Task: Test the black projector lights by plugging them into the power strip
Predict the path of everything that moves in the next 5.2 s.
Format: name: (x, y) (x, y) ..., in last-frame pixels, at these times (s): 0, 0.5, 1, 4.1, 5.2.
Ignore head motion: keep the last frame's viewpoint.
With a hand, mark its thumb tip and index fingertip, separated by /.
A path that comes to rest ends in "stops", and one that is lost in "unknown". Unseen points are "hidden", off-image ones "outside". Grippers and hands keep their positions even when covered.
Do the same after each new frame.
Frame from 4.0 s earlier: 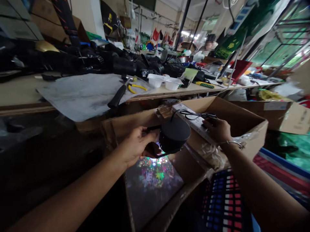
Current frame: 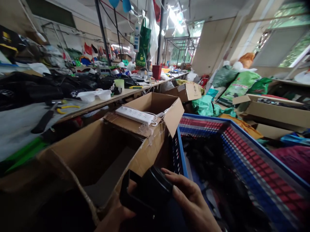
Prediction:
black projector light with cord: (149, 192) (168, 196) (152, 193) outside (163, 181)
small mallet with black handle: (47, 115) hidden hidden (61, 98) (219, 187)
blue plastic crate with striped liner: (228, 171) (228, 171) (240, 177) (191, 153) (191, 153)
left hand: (141, 191)/(145, 186) (165, 218)/(154, 189) (152, 198)/(146, 189) outside/(136, 230) (159, 182)/(155, 180)
right hand: (172, 187)/(166, 178) (189, 187)/(182, 174) (194, 215)/(196, 208) (65, 123)/(65, 119) (222, 203)/(228, 206)

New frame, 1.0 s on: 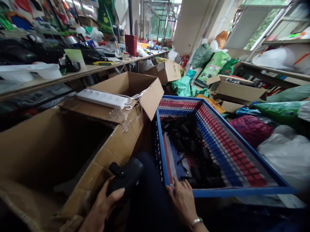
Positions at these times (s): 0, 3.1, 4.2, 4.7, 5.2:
black projector light with cord: (126, 179) (117, 218) (141, 163) (145, 160) (145, 165)
small mallet with black handle: hidden outside (191, 156) (194, 160) hidden
blue plastic crate with striped liner: (206, 147) (167, 131) stops
left hand: (125, 184)/(121, 175) outside/(111, 215) (135, 165)/(134, 164) (140, 159)/(144, 163) (141, 164)/(144, 167)
right hand: (169, 184)/(171, 178) outside (192, 169)/(196, 170) (200, 171)/(204, 167) unknown

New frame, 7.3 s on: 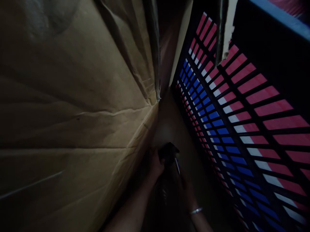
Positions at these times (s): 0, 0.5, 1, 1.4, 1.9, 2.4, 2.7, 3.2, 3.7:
black projector light with cord: (168, 154) (171, 153) (171, 153) (170, 157) (168, 175) (170, 185) (172, 188) (176, 190) hidden
small mallet with black handle: (178, 169) (189, 157) (209, 156) (193, 163) (184, 165) (183, 168) (188, 170) (198, 178) hidden
left hand: (165, 156)/(160, 149) (169, 158)/(166, 148) (168, 160)/(166, 150) (169, 163)/(166, 151) (168, 188)/(163, 167) (178, 214)/(175, 168) (177, 221)/(177, 165) outside/(179, 166) unknown
right hand: (176, 173)/(174, 166) (186, 168)/(183, 162) (196, 164)/(197, 152) (190, 166)/(189, 168) (174, 167)/(174, 163) (185, 181)/(178, 162) (190, 187)/(182, 162) (197, 201)/(187, 163) unknown

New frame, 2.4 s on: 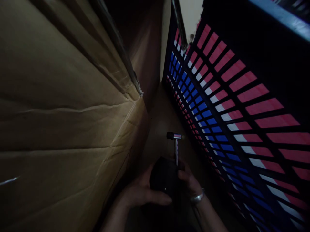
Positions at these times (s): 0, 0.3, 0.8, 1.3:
small mallet with black handle: (177, 161) (181, 163) (188, 169) hidden
left hand: (170, 205)/(168, 161) (168, 212)/(169, 159) (169, 224)/(170, 159) unknown
right hand: (178, 173)/(172, 156) (181, 179)/(175, 155) (187, 191)/(179, 156) unknown

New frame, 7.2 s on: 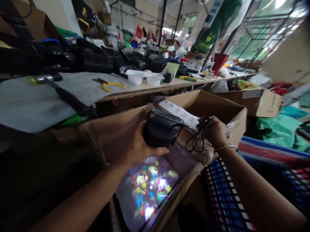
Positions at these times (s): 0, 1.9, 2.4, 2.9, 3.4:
black projector light with cord: (161, 130) hidden outside outside hidden

